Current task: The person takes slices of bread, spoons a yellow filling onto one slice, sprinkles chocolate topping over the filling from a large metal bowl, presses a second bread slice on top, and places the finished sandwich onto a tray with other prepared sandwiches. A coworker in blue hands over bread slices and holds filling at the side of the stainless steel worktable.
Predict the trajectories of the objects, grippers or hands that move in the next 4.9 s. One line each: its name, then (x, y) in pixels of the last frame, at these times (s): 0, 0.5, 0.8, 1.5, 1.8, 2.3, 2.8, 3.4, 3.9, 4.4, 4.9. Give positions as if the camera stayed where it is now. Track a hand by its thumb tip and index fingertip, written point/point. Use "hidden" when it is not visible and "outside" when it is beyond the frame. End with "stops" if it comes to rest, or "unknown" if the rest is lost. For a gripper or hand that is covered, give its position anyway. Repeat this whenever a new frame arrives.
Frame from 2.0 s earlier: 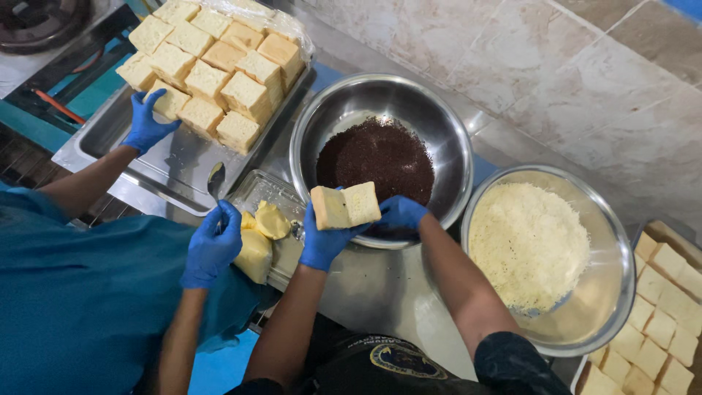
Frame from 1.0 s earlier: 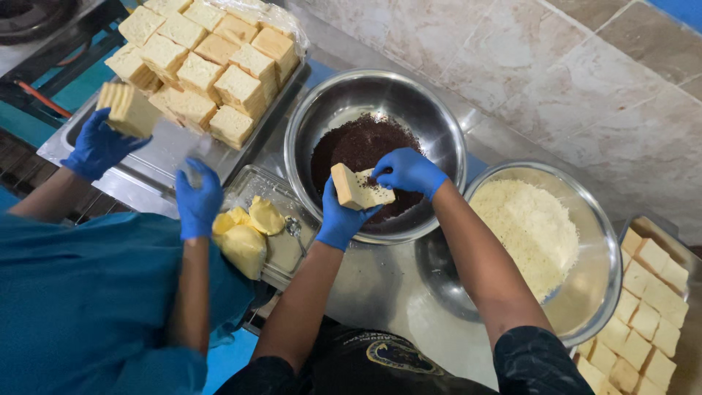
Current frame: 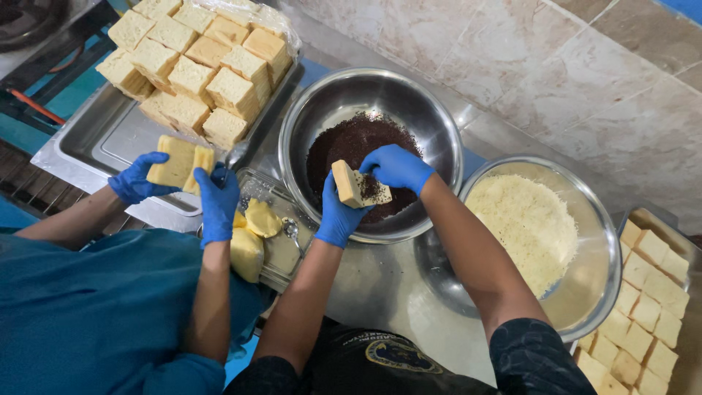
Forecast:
split white bread slice: (360, 185) (340, 184) (336, 185) (351, 187) (352, 185) (355, 185) (350, 182) (357, 183) (371, 198) (373, 198) (389, 205)
left hand: (330, 169)/(358, 166) (322, 174)/(331, 162) (304, 169)/(331, 163) (320, 171)/(348, 168) (321, 169)/(348, 166) (327, 168)/(355, 167) (319, 167)/(346, 164) (328, 171)/(351, 161) (344, 186)/(366, 175) (346, 187)/(369, 178) (366, 196)/(385, 185)
right hand: (374, 175)/(362, 171) (381, 191)/(372, 179) (360, 222)/(353, 210) (373, 176)/(369, 170) (378, 181)/(372, 177) (375, 174)/(367, 171) (394, 168)/(388, 158) (479, 278)/(475, 262) (483, 282)/(479, 265) (484, 286)/(474, 271) (472, 294)/(461, 278)

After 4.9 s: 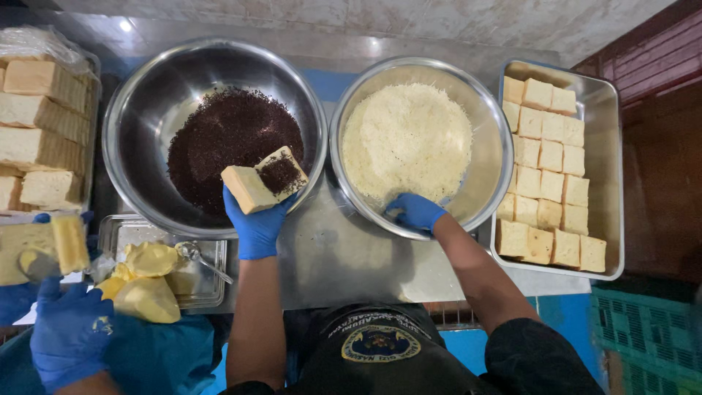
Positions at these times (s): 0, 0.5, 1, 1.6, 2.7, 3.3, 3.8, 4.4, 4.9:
split white bread slice: (263, 181) (344, 174) (395, 168) (389, 167) (388, 166) (391, 167) (388, 167) (385, 177) (449, 194)
left hand: (230, 184)/(251, 162) (311, 161)/(342, 150) (367, 148)/(395, 149) (364, 149)/(390, 149) (361, 149)/(388, 145) (365, 149)/(393, 147) (358, 150)/(385, 145) (383, 175)/(379, 150) (449, 182)/(439, 162)
right hand: (395, 219)/(381, 208) (411, 186)/(404, 179) (416, 156)/(410, 145) (410, 163)/(404, 155) (421, 164)/(416, 157) (410, 162)/(403, 150) (437, 160)/(432, 145) (408, 178)/(403, 169) (458, 195)/(455, 184)

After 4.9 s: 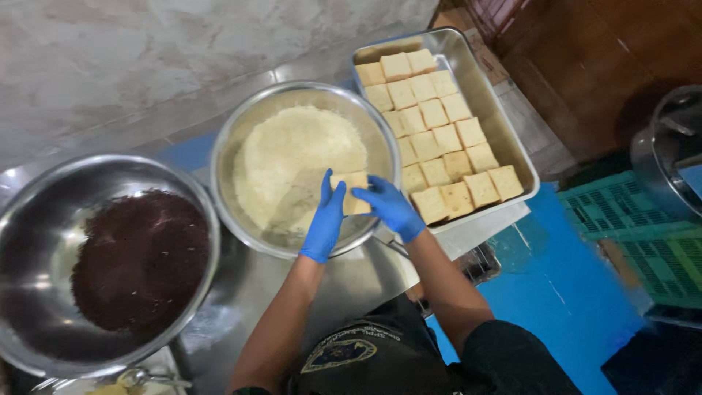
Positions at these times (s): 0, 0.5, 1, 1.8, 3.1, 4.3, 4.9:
split white bread slice: (351, 193) (413, 172) (401, 184) hidden hidden hidden hidden
split white bread slice: hidden hidden hidden hidden (109, 329) (140, 285) (132, 288)
left hand: (341, 185)/(329, 169) (338, 179)/(327, 169) (322, 193)/(312, 182) (144, 331)/(155, 302) (77, 355)/(89, 316) (98, 308)/(121, 272) (89, 312)/(114, 273)
right hand: (358, 190)/(355, 180) (419, 164)/(414, 164) (406, 180)/(405, 177) (315, 203)/(313, 197) (157, 281)/(146, 276) (115, 278)/(113, 277) (129, 276)/(121, 280)

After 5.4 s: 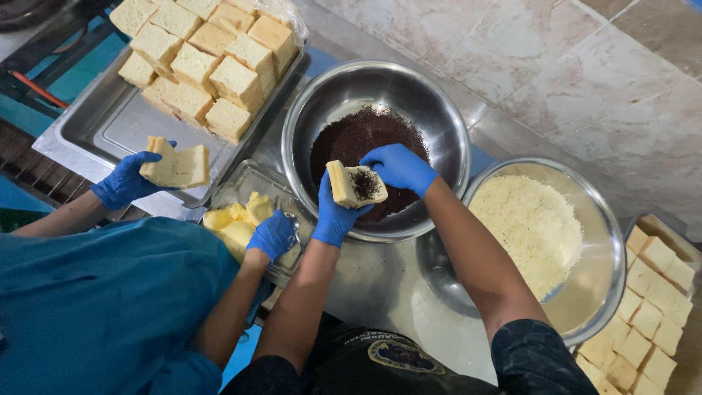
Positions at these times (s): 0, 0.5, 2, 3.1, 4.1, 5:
split white bread slice: (356, 184) (340, 177) (359, 181) (338, 184) (373, 204) (476, 246)
left hand: (324, 168)/(354, 165) (307, 163)/(335, 156) (328, 166)/(355, 162) (340, 191)/(327, 167) (346, 193)/(370, 184) (458, 221)/(482, 225)
right hand: (374, 168)/(362, 161) (362, 220)/(353, 205) (380, 174)/(369, 170) (434, 173)/(433, 158) (488, 294)/(481, 284) (509, 285)/(505, 276)

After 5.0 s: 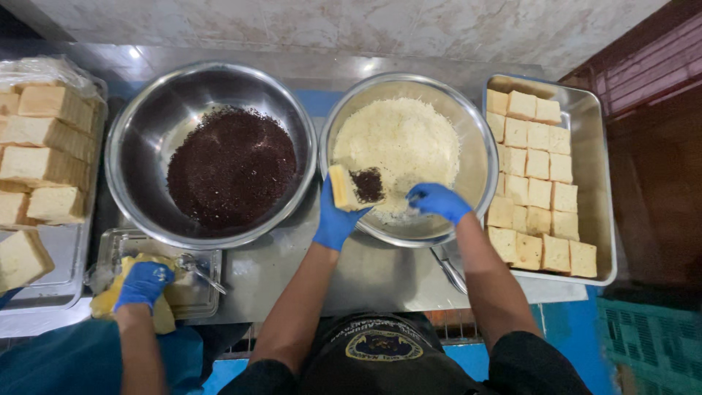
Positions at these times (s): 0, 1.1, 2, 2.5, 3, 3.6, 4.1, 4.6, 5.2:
split white bread slice: (356, 187) (387, 183) (389, 184) (389, 184) (384, 183) (389, 186) (431, 195) (554, 207) (532, 215)
small metal cheese spoon: hidden (403, 176) (419, 164) (419, 172) (405, 184) hidden hidden hidden hidden
left hand: (327, 175)/(353, 165) (357, 166)/(382, 161) (357, 168)/(383, 163) (356, 169)/(383, 163) (353, 170)/(379, 163) (359, 174)/(376, 163) (419, 182)/(412, 176) (461, 187)/(450, 178) (404, 192)/(400, 181)
right hand: (406, 203)/(402, 197) (402, 184)/(394, 175) (414, 173)/(407, 164) (414, 182)/(407, 172) (404, 192)/(397, 184) (414, 177)/(403, 171) (433, 197)/(428, 187) (540, 208)/(534, 200) (513, 217)/(514, 219)

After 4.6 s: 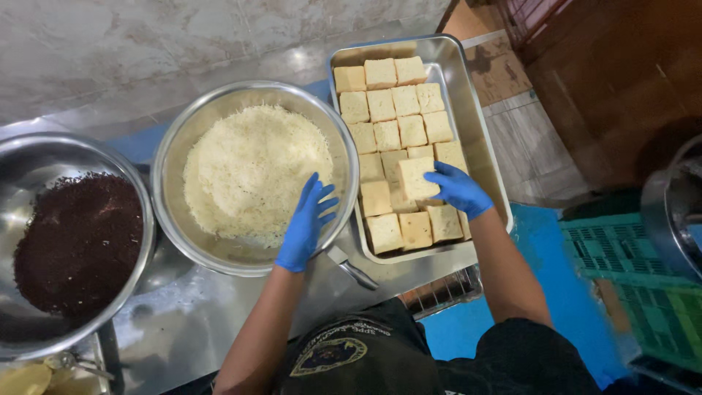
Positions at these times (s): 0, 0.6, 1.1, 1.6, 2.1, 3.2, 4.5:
split white bread slice: (418, 178) (402, 192) (391, 196) stops
split white bread slice: hidden hidden hidden (33, 332) (70, 284) (64, 274) (49, 273)
small metal sprinkles spoon: hidden hidden hidden hidden hidden (43, 246) (47, 261)
left hand: (317, 187)/(317, 175) (267, 208)/(271, 193) (36, 357)/(40, 324) (3, 338)/(15, 304) (29, 299)/(55, 264) (32, 289)/(53, 257) (22, 287)/(43, 256)
right hand: (425, 174)/(426, 164) (406, 190)/(412, 190) (294, 180)/(285, 170) (52, 296)/(46, 296) (83, 249)/(79, 246) (45, 254)/(47, 250) (57, 266)/(52, 265)

